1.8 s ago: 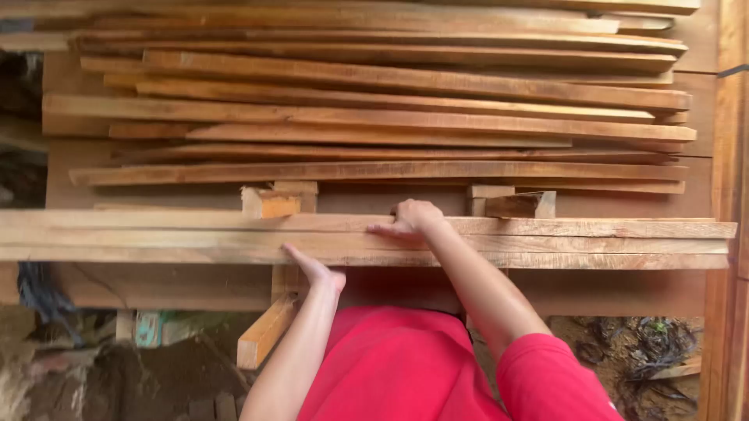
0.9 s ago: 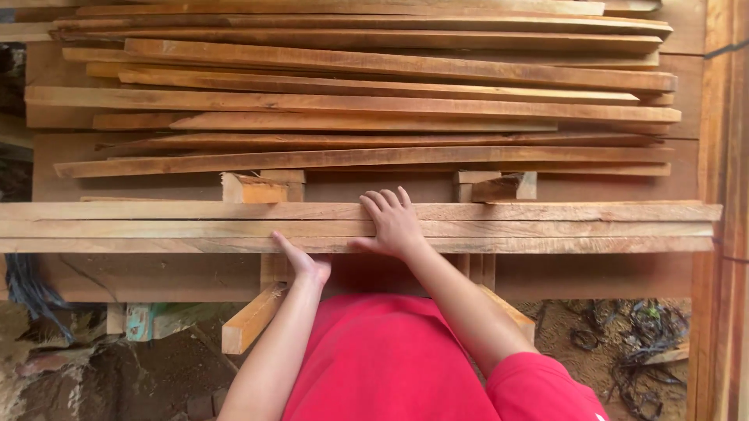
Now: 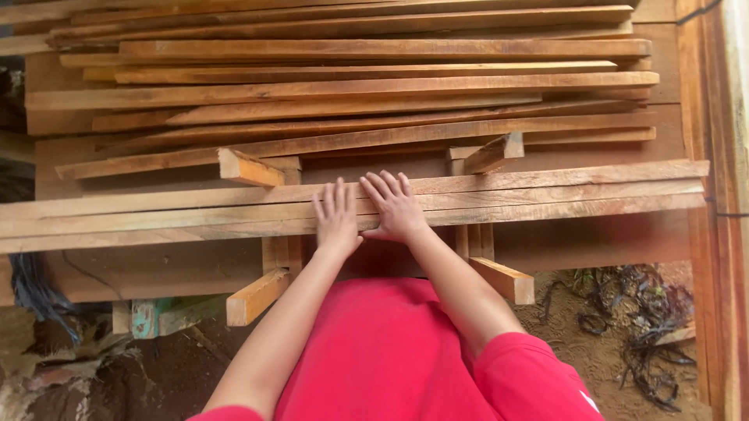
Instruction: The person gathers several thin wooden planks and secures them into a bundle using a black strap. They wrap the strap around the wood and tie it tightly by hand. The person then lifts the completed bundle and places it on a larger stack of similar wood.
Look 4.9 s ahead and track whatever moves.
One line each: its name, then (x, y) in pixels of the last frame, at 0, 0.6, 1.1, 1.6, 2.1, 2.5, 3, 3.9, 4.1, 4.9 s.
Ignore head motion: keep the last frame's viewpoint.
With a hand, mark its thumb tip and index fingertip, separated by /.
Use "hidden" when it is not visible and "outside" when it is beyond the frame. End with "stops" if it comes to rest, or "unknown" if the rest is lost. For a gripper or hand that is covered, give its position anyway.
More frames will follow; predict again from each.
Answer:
bundle of pale wooden planks: (345, 208) (346, 207) (348, 181) stops
left hand: (358, 239)/(351, 188) (359, 234)/(362, 177) (356, 223)/(355, 172) (345, 198)/(338, 185) (204, 229)/(183, 195) (206, 228)/(193, 193) (198, 225)/(183, 193) (30, 283)/(29, 279) (46, 281)/(42, 277) (50, 285)/(46, 281)
right hand: (366, 237)/(363, 178) (385, 235)/(384, 176) (377, 223)/(385, 168) (336, 209)/(333, 201) (259, 204)/(244, 176) (246, 217)/(249, 177) (248, 202)/(261, 179) (48, 277)/(59, 269) (50, 265)/(66, 262) (77, 270)/(90, 265)

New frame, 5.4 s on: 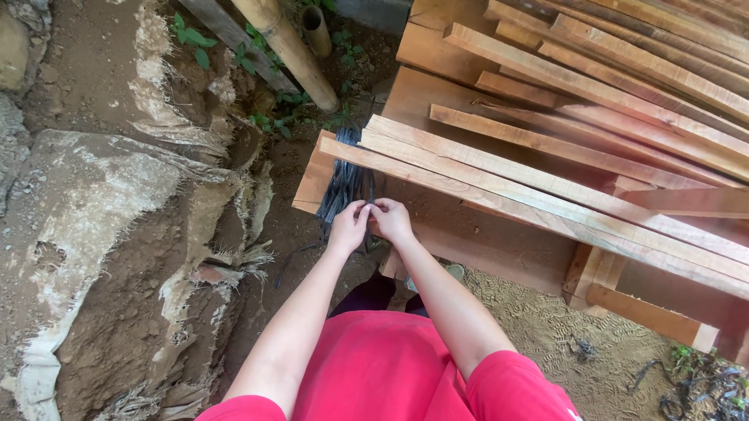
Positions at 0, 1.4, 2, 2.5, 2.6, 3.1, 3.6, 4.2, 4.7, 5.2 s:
black strap: (370, 205) (372, 203) (395, 209) (466, 194) (484, 188) (542, 199) (571, 208) (596, 184) (542, 183) (547, 187)
left hand: (368, 208)/(366, 206) (371, 206)/(367, 202) (355, 201)/(355, 201) (362, 199)/(352, 196) (371, 198)/(363, 195) (539, 200)/(539, 196) (565, 208)/(560, 206) (536, 205)/(540, 211) (485, 216)/(507, 207) (488, 215)/(501, 209)
right hand: (368, 209)/(368, 205) (374, 200)/(376, 197) (387, 201)/(384, 209) (465, 188)/(453, 192) (480, 185)/(474, 193) (534, 212)/(542, 210) (571, 211)/(568, 204) (586, 176)/(576, 178) (540, 183)/(537, 181) (546, 189)/(535, 189)

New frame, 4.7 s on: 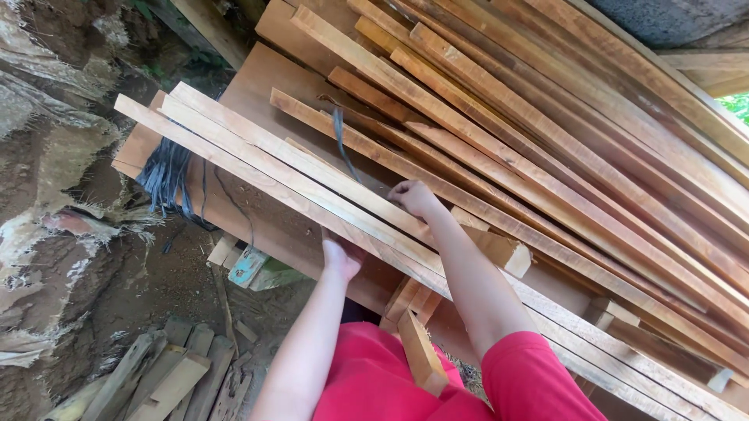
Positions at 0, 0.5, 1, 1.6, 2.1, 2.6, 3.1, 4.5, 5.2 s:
black strap: (392, 199) (394, 203) (395, 199) (412, 211) (408, 210) (411, 211) (413, 213) (408, 226) (410, 222)
left hand: (318, 220)/(349, 216) (321, 219)/(346, 216) (320, 228)/(338, 224) (354, 268)/(331, 245) (358, 269)/(358, 259) (371, 281)/(369, 269) (401, 247)/(395, 247) (407, 232)/(393, 235) (410, 234)/(396, 234)
right hand: (388, 198)/(389, 196) (394, 205)/(386, 204) (386, 200)/(394, 202) (423, 216)/(410, 202) (421, 222)/(409, 202) (410, 216)/(410, 199) (410, 210)/(414, 215) (415, 216)/(418, 224) (413, 219)/(417, 227)

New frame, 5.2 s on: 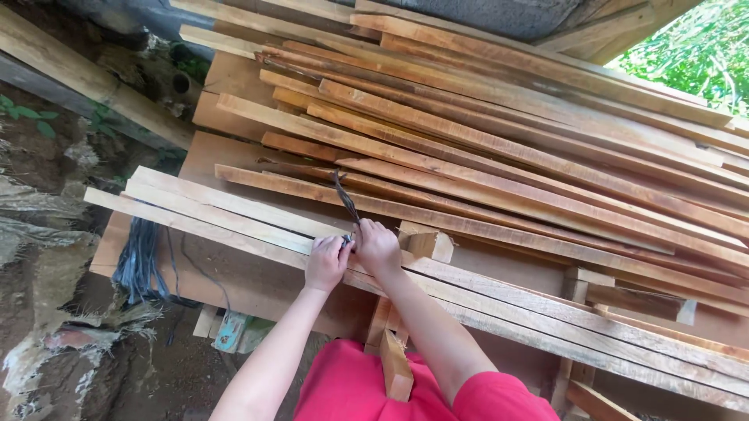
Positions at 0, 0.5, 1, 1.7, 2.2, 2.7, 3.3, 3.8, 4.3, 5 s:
black strap: (353, 232) (350, 229) (355, 220) (341, 247) (339, 250) (340, 237) stops
left hand: (355, 242)/(344, 246) (354, 237)/(343, 246) (361, 267)/(347, 256) (342, 199)/(349, 207) (351, 200)/(354, 197) (340, 253)/(339, 252) (344, 236)/(342, 241) (361, 215)/(357, 215) (352, 214)/(349, 231) (352, 232)/(349, 232)
right hand: (355, 227)/(361, 234) (351, 225)/(358, 232) (357, 211)/(352, 216) (345, 252)/(350, 250) (342, 243)/(344, 241) (349, 231)/(343, 224) (353, 230)/(349, 226) (351, 226)/(352, 234) (352, 222)/(354, 237) (350, 224)/(358, 225)

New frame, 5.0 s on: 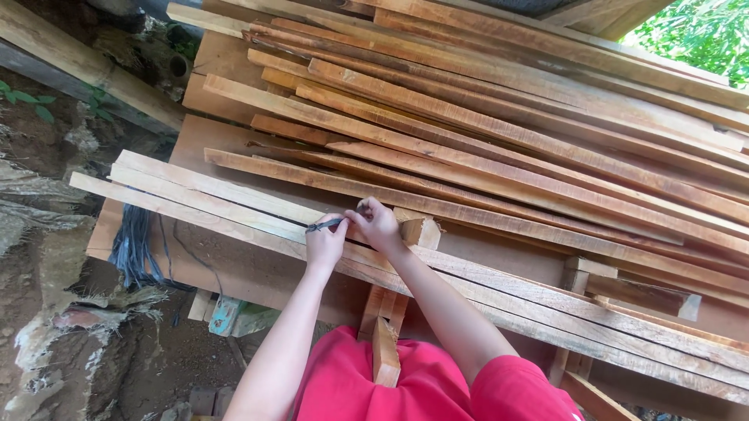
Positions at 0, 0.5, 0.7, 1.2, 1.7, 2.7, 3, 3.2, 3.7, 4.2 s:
left hand: (349, 222)/(346, 222) (348, 222)/(348, 222) (350, 222)/(347, 223) (347, 217)/(346, 223) (335, 213)/(350, 224) (351, 238)/(346, 242) (348, 240)/(341, 246) (342, 239)/(337, 244) (340, 238)/(337, 245) (330, 189)/(336, 215)
right hand: (348, 214)/(355, 214) (354, 225)/(344, 215) (352, 226)/(349, 225) (353, 224)/(350, 222) (354, 203)/(353, 216) (349, 187)/(350, 206) (347, 220)/(354, 218) (339, 221)/(344, 220) (340, 211)/(337, 222) (347, 205)/(347, 212)

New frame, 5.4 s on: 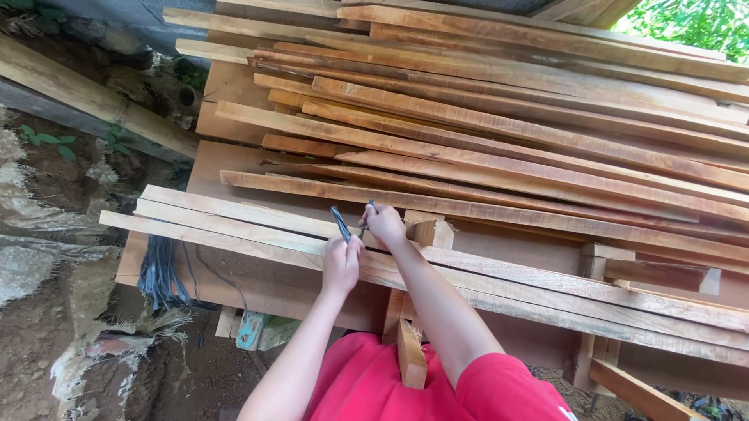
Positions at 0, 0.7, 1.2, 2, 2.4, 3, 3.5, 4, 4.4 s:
left hand: (356, 235)/(360, 255) (357, 228)/(355, 232) (362, 226)/(353, 235) (368, 243)/(364, 258) (370, 248)/(367, 263) (367, 248)/(367, 264) (355, 208)/(360, 235) (367, 246)/(365, 266) (367, 245)/(364, 265)
right hand: (367, 207)/(361, 221) (377, 215)/(381, 230) (369, 206)/(367, 219) (364, 206)/(358, 217) (361, 204)/(354, 215) (359, 223)/(360, 229) (367, 224)/(363, 227) (361, 223)/(360, 225) (362, 233)/(358, 228)

